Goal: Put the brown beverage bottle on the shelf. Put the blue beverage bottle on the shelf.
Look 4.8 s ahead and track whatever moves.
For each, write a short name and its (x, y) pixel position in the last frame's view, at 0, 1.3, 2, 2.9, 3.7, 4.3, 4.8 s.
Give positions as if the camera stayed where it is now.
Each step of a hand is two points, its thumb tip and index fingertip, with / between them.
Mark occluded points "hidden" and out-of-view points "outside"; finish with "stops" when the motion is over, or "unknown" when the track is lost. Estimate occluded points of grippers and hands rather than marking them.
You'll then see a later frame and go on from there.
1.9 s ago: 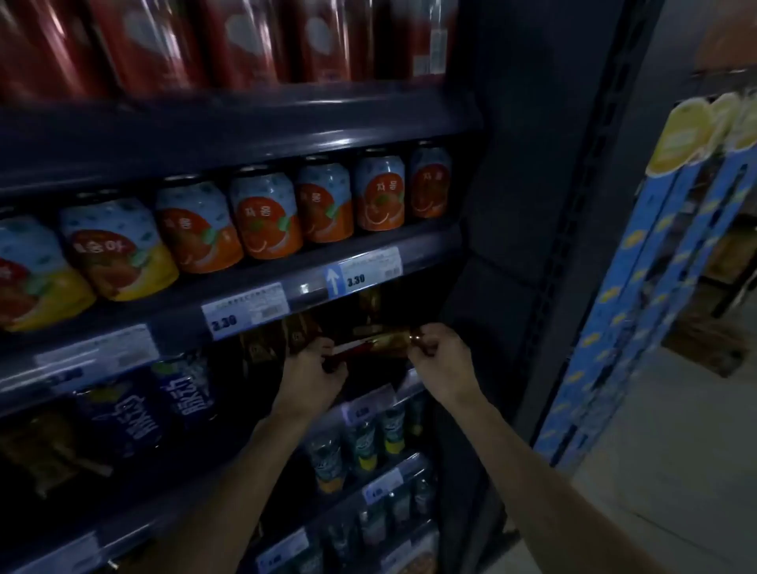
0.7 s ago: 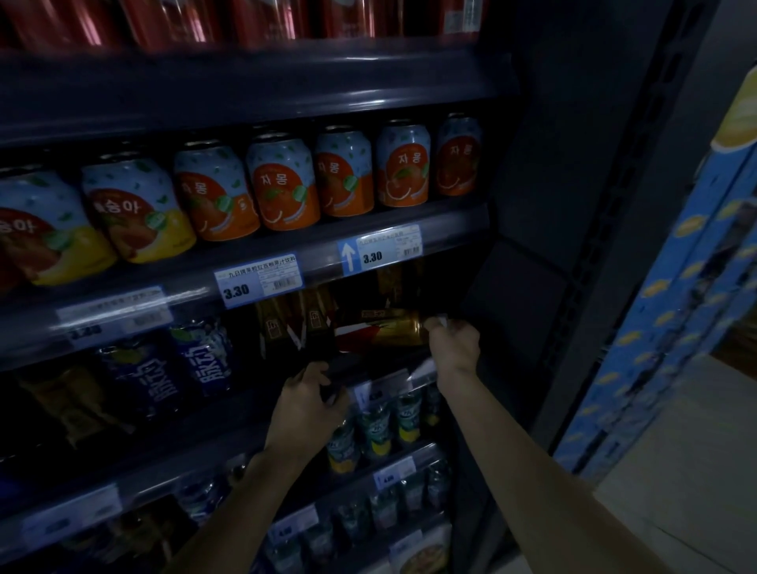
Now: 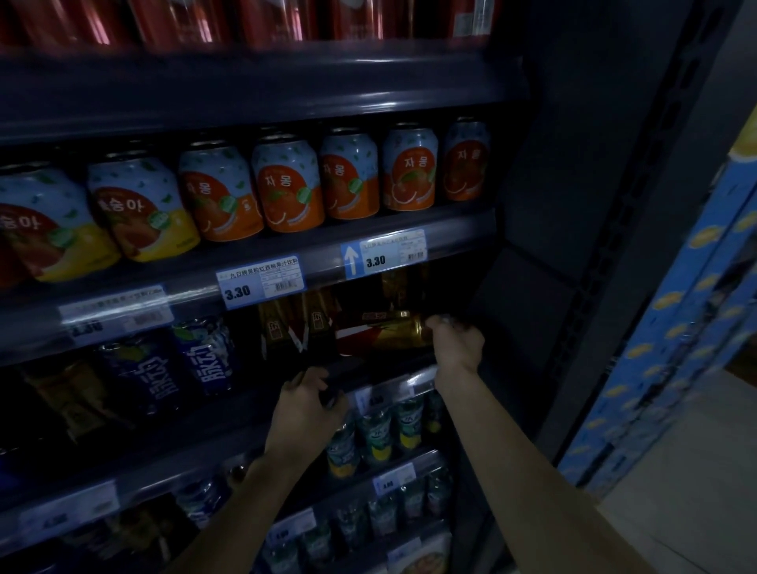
brown beverage bottle: (386, 333) (391, 313) (373, 313) (355, 306) (340, 309) stops
left hand: (339, 391)/(324, 372) (302, 418)/(292, 398) (288, 437)/(277, 408) (285, 443)/(275, 404) (262, 433)/(246, 397) (14, 551)/outside outside
right hand: (428, 323)/(432, 326) (387, 314)/(409, 288) (357, 344)/(397, 322) (348, 327)/(372, 317) (332, 352)/(360, 341) (131, 461)/(167, 418) outside

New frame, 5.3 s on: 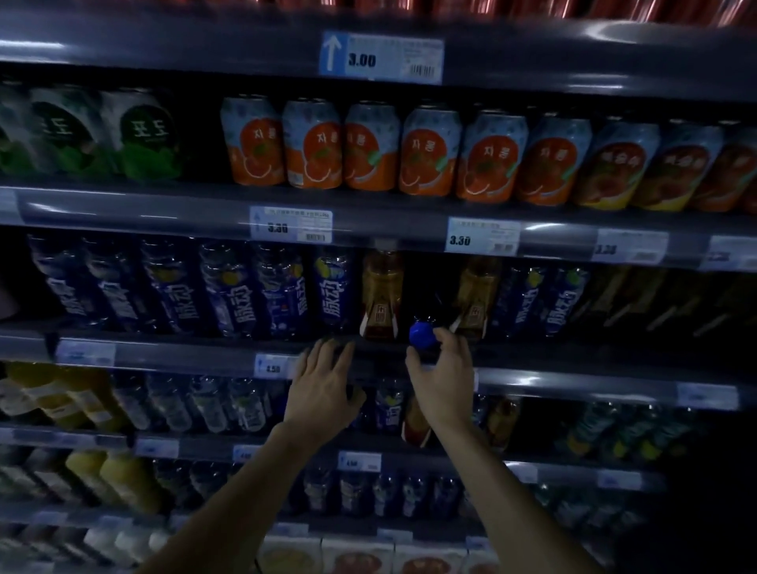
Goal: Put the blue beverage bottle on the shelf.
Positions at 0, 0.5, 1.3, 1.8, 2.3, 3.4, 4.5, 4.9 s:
blue beverage bottle: (425, 325) (420, 326) (425, 296) (425, 298) (431, 299) (429, 295) stops
right hand: (410, 348)/(433, 329) (400, 337)/(425, 321) (423, 263)/(449, 263) (413, 272)/(438, 266) (436, 262)/(452, 255) (411, 323)/(447, 314) (406, 324)/(452, 315) (409, 320)/(446, 315)

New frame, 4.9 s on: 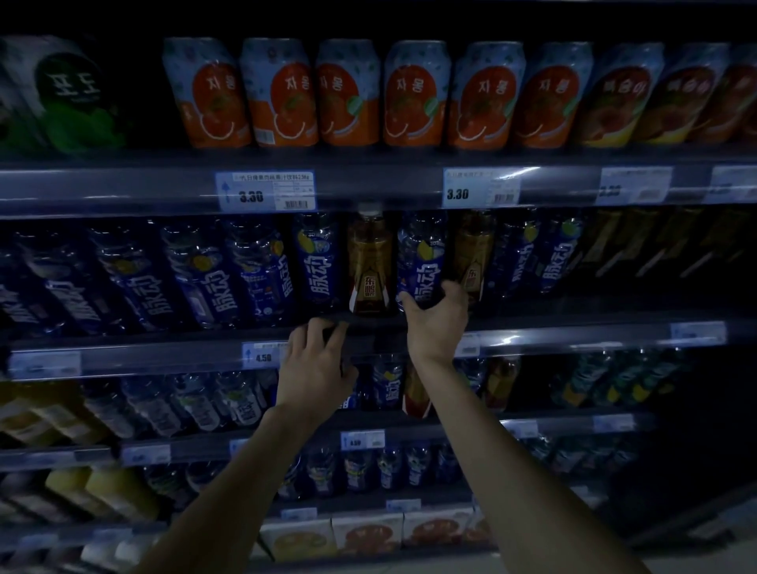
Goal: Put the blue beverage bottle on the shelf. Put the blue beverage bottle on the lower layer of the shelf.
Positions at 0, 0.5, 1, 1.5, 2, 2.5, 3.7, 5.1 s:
blue beverage bottle: (351, 401) (351, 401) (351, 401) (351, 401) (351, 401) (322, 394) (321, 389) (317, 378)
left hand: (348, 368)/(338, 328) (346, 369)/(338, 328) (353, 364)/(340, 325) (339, 420)/(327, 390) (310, 460)/(293, 439) (310, 450)/(299, 424) (309, 457)/(298, 422) (299, 459)/(299, 421)
right hand: (404, 290)/(441, 281) (406, 287)/(436, 278) (414, 300)/(433, 286) (389, 390)/(400, 376) (335, 420)/(347, 404) (318, 407)/(330, 381) (314, 413)/(336, 388) (316, 410)/(335, 395)

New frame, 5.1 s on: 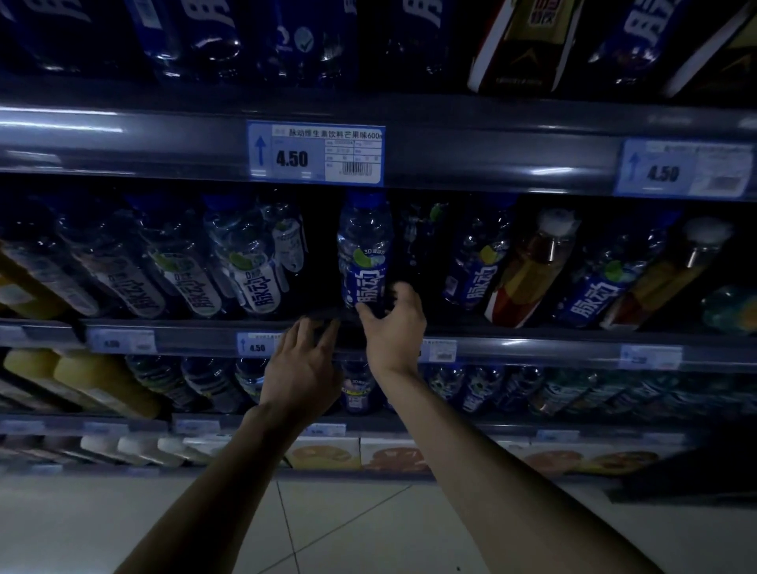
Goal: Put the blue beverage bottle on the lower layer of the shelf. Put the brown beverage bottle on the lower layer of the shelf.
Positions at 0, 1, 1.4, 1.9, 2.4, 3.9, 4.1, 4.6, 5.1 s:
brown beverage bottle: (531, 271) (531, 271) (531, 271) (531, 271) (532, 277) (529, 278) (543, 283) (647, 291) outside
brown beverage bottle: (666, 276) (666, 276) (666, 276) (666, 276) (668, 277) (651, 295) (658, 287) outside outside
left hand: (334, 366)/(334, 316) (428, 364)/(419, 310) (549, 354)/(516, 296) (654, 338)/(602, 286) (579, 323)/(541, 295) (573, 308)/(532, 277) (587, 313)/(545, 276) (727, 347)/(653, 296) outside
right hand: (360, 302)/(388, 284) (490, 319)/(506, 306) (642, 330)/(662, 309) outside (685, 309)/(702, 288) (638, 310)/(683, 287) (655, 313)/(696, 285) outside outside

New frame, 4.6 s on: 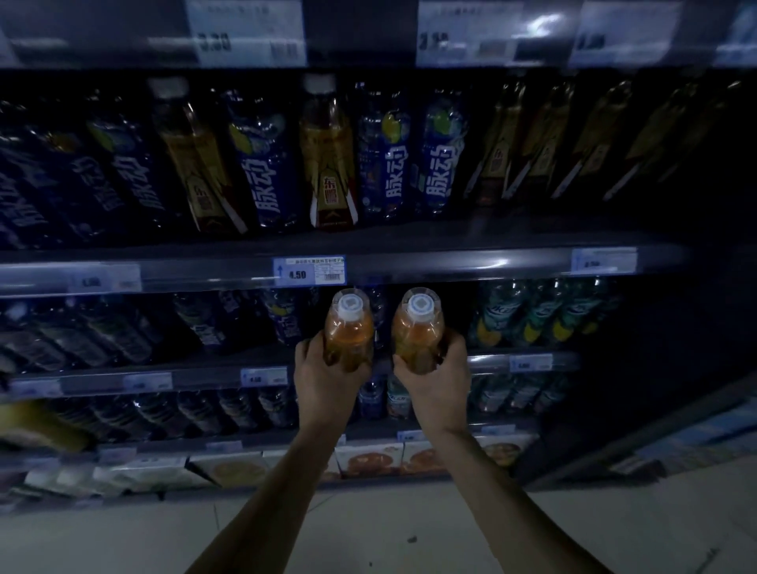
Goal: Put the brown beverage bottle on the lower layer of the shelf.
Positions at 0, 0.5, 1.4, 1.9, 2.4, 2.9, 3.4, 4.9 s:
brown beverage bottle: (349, 331) (391, 265) (546, 169) (557, 154) (555, 157) (570, 158) (569, 159) (621, 166)
brown beverage bottle: (419, 331) (489, 267) (662, 183) (670, 155) (666, 158) (654, 155) (651, 156) (684, 168)
left hand: (365, 365)/(333, 337) (424, 306)/(383, 280) (581, 205)/(521, 179) (587, 178)/(531, 154) (587, 172)/(529, 158) (601, 179)/(551, 157) (598, 182)/(535, 161) (623, 210)/(575, 174)
right hand: (391, 358)/(428, 332) (445, 305)/(497, 280) (615, 217)/(660, 198) (629, 181)/(673, 164) (627, 174)/(671, 158) (623, 170)/(665, 149) (619, 177)/(662, 155) (658, 201)/(678, 197)

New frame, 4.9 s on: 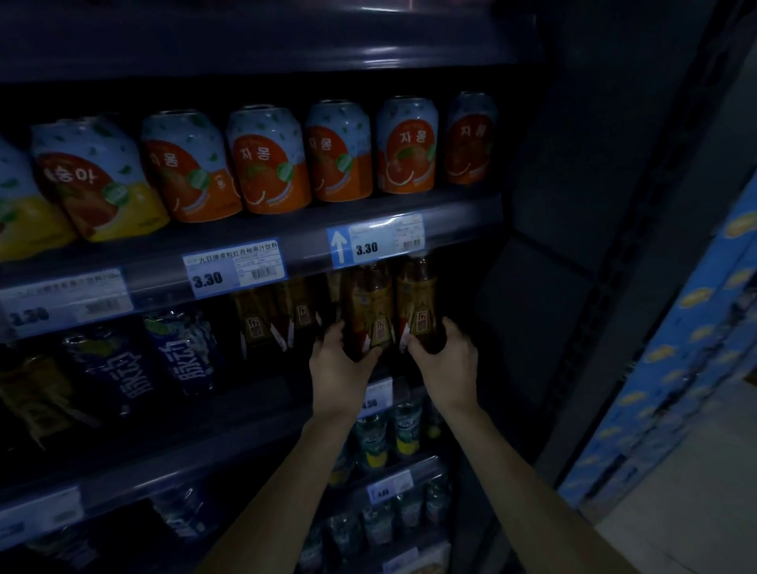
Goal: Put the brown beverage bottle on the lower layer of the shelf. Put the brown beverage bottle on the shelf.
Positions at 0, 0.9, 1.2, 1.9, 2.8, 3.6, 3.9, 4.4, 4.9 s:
brown beverage bottle: (369, 308) (378, 321) stops
brown beverage bottle: (41, 400) (41, 400) (41, 400) (41, 400) (46, 383) (41, 388) (43, 388) (15, 412) (13, 419)
left hand: (382, 347)/(339, 318) (350, 347)/(314, 328) (279, 376)/(251, 359) outside outside outside outside outside outside
right hand: (407, 333)/(430, 319) (394, 352)/(413, 333) (338, 376)/(361, 358) outside (12, 419)/(82, 381) outside/(73, 379) outside/(77, 381) outside/(36, 419) outside/(22, 430)

